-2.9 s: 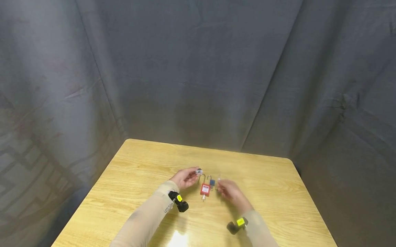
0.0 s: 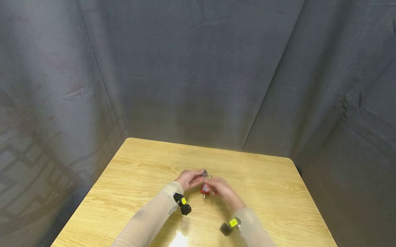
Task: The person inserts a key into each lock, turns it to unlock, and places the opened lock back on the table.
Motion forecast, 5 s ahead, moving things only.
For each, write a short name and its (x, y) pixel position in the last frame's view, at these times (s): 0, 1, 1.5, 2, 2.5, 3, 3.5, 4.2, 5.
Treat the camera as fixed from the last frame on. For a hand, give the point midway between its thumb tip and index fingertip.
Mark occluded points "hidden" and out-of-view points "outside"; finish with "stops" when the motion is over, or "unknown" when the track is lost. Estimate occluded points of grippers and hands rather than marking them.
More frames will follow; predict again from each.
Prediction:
right hand: (205, 184) (204, 180) (202, 180) (208, 177) (206, 181) stops

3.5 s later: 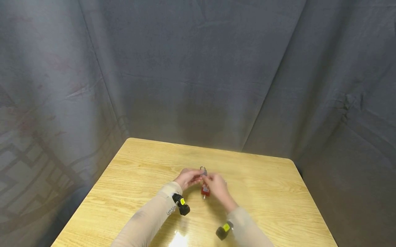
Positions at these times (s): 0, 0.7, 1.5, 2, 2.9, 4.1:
right hand: (205, 181) (204, 182) (205, 181) (207, 179) (203, 171) (205, 170)

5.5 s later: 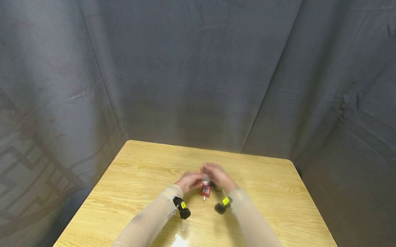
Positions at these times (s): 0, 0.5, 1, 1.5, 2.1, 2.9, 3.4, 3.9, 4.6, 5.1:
gray metal padlock with key: (206, 178) (206, 179) (206, 179) (205, 179) (203, 178) (196, 181) (194, 187) stops
left hand: (208, 178) (208, 178) (208, 178) (207, 178) (206, 178) (197, 181) (196, 187) stops
right hand: (205, 167) (204, 169) (203, 169) (213, 167) (232, 178) (233, 186) stops

